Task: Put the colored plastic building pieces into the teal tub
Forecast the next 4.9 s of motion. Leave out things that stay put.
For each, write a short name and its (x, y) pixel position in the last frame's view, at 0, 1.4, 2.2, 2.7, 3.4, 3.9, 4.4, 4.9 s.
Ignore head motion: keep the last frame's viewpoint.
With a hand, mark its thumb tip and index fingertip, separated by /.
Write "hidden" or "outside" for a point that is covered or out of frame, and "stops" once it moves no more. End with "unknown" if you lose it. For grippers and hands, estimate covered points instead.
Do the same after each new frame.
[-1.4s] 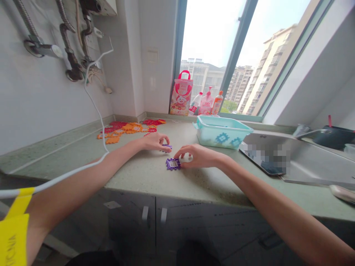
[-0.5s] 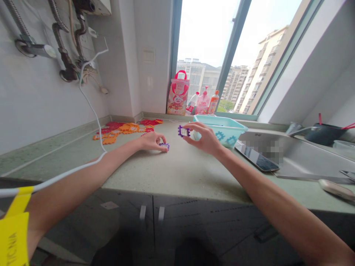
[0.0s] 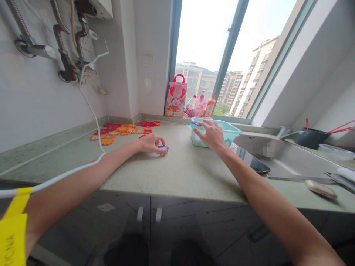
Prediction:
purple window tile: (164, 149) (185, 129) hidden hidden hidden hidden hidden hidden
left hand: (166, 153)/(163, 147) (171, 151)/(169, 150) (171, 153)/(167, 153) (169, 152)/(165, 152) (170, 151)/(166, 152) (168, 149)/(164, 151) (168, 150)/(165, 152) (171, 151)/(164, 155)
right hand: (195, 130)/(198, 125) (192, 130)/(187, 129) (199, 130)/(201, 129) (197, 132)/(199, 127) (198, 133)/(199, 126) (199, 134)/(200, 124) (199, 129)/(196, 126) (176, 144)/(172, 139)

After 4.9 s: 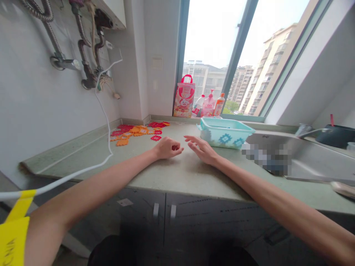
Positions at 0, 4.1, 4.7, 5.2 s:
left hand: (183, 150)/(176, 154) (175, 144)/(169, 145) (155, 130)/(153, 128) (143, 131)/(145, 129)

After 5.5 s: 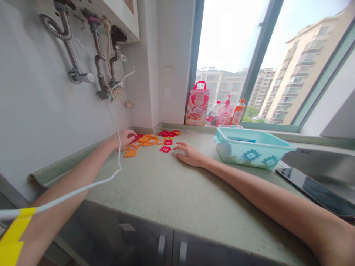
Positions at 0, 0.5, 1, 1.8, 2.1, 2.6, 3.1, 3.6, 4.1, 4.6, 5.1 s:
solid orange tile: (130, 154) (130, 154) (144, 160) (147, 162) (147, 163) (142, 177) stops
orange window tile: hidden hidden hidden (158, 152) (161, 154) (159, 173) stops
orange window tile: hidden hidden (138, 152) (146, 154) (145, 157) (145, 163) stops
red window tile: (165, 149) (165, 149) (165, 149) (172, 150) (183, 145) (184, 145) (193, 141) stops
left hand: (136, 138)/(137, 138) (132, 149)/(124, 147) (140, 142)/(146, 138) (154, 141)/(156, 137) (159, 144)/(160, 144) (162, 146)/(163, 143) (161, 138)/(161, 135) (154, 142)/(156, 139) (153, 142)/(154, 142) (177, 147)/(178, 146) (171, 141)/(171, 137)
right hand: (177, 156)/(173, 151) (178, 156)/(173, 154) (175, 159)/(168, 150) (174, 158)/(170, 152) (179, 152)/(183, 149) (177, 154)/(174, 147) (180, 149)/(179, 141) (183, 160)/(180, 150) (193, 153)/(188, 148) (190, 154)/(185, 137) (242, 120)/(242, 114)

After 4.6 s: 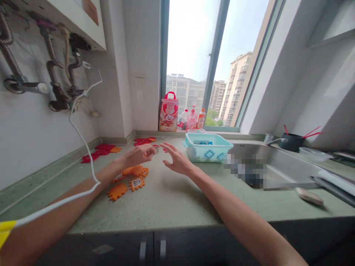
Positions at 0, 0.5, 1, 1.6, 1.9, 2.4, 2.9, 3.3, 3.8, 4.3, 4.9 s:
solid orange tile: (152, 138) (152, 138) (152, 138) (152, 138) (152, 138) (152, 140) (151, 138) (154, 140) (172, 166) (174, 173) (176, 173)
solid orange tile: (116, 149) (116, 149) (116, 149) hidden hidden hidden hidden hidden (125, 162) stops
left hand: (152, 156)/(153, 155) (146, 150)/(146, 146) (152, 152)/(150, 145) (131, 147)/(129, 145) (132, 150)/(132, 147) (127, 153)/(133, 149) (127, 153)/(132, 150) (128, 154)/(136, 149) (127, 153)/(135, 148) (122, 157)/(128, 153) (126, 155)/(128, 154)
right hand: (164, 161)/(159, 147) (200, 130)/(200, 125) (165, 162)/(160, 151) (159, 150)/(160, 145) (157, 145)/(158, 141) (149, 141)/(153, 142) (151, 140)/(152, 136) (152, 143)/(153, 136) (172, 171)/(168, 163) (175, 177)/(169, 169) (178, 178)/(173, 170)

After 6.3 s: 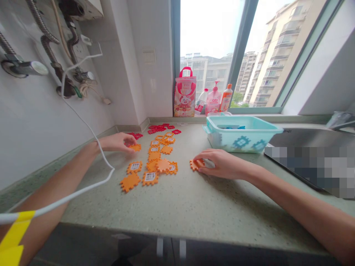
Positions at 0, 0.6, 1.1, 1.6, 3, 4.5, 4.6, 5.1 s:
solid orange tile: (130, 182) (130, 182) (130, 182) (130, 182) (130, 182) (130, 182) (130, 182) (141, 179)
solid orange tile: (163, 165) (163, 165) (163, 165) (163, 165) (245, 109) hidden hidden hidden
orange window tile: (172, 168) (172, 168) (172, 168) (172, 168) (172, 168) (172, 168) (172, 168) (181, 153)
solid orange tile: (196, 164) (196, 164) (196, 164) (188, 161) hidden hidden hidden hidden
solid orange tile: (135, 148) (143, 153) (144, 152) (148, 151) (149, 149) hidden hidden hidden
left hand: (134, 153)/(134, 147) (144, 155)/(143, 151) (143, 159)/(143, 151) (147, 157)/(148, 149) (147, 154)/(148, 148) (166, 175)/(175, 157) (168, 170)/(174, 155) (150, 174)/(147, 171)
right hand: (200, 169)/(196, 167) (199, 168)/(194, 165) (200, 169)/(195, 167) (193, 168)/(185, 156) (243, 113)/(247, 109) (232, 119)/(236, 107) (222, 125)/(221, 109) (187, 162)/(184, 162)

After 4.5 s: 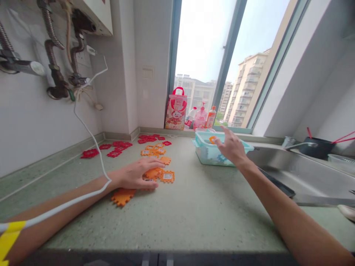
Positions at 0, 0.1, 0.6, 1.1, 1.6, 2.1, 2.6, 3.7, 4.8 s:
solid orange tile: (123, 197) (123, 197) (131, 191) (174, 207) (175, 205) (174, 186) (176, 167) (220, 143) hidden
orange window tile: (141, 188) (141, 188) (141, 188) (167, 179) (166, 177) (166, 177) (166, 177) (166, 177) (181, 180)
orange window tile: (167, 177) (167, 177) (173, 165) (180, 168) stops
left hand: (157, 187)/(167, 169) (160, 181)/(166, 166) (141, 186)/(137, 182) (162, 189)/(169, 180) (158, 179)/(162, 172) (160, 183)/(165, 172) (159, 184)/(165, 174) (158, 178)/(166, 172) (168, 173)/(170, 168)
right hand: (217, 136)/(220, 127) (209, 141)/(209, 127) (178, 174)/(175, 173) (179, 172)/(174, 170) (175, 223)/(163, 207) (174, 200)/(168, 184) (174, 173)/(171, 167) (216, 139)/(218, 138) (185, 189)/(181, 181)

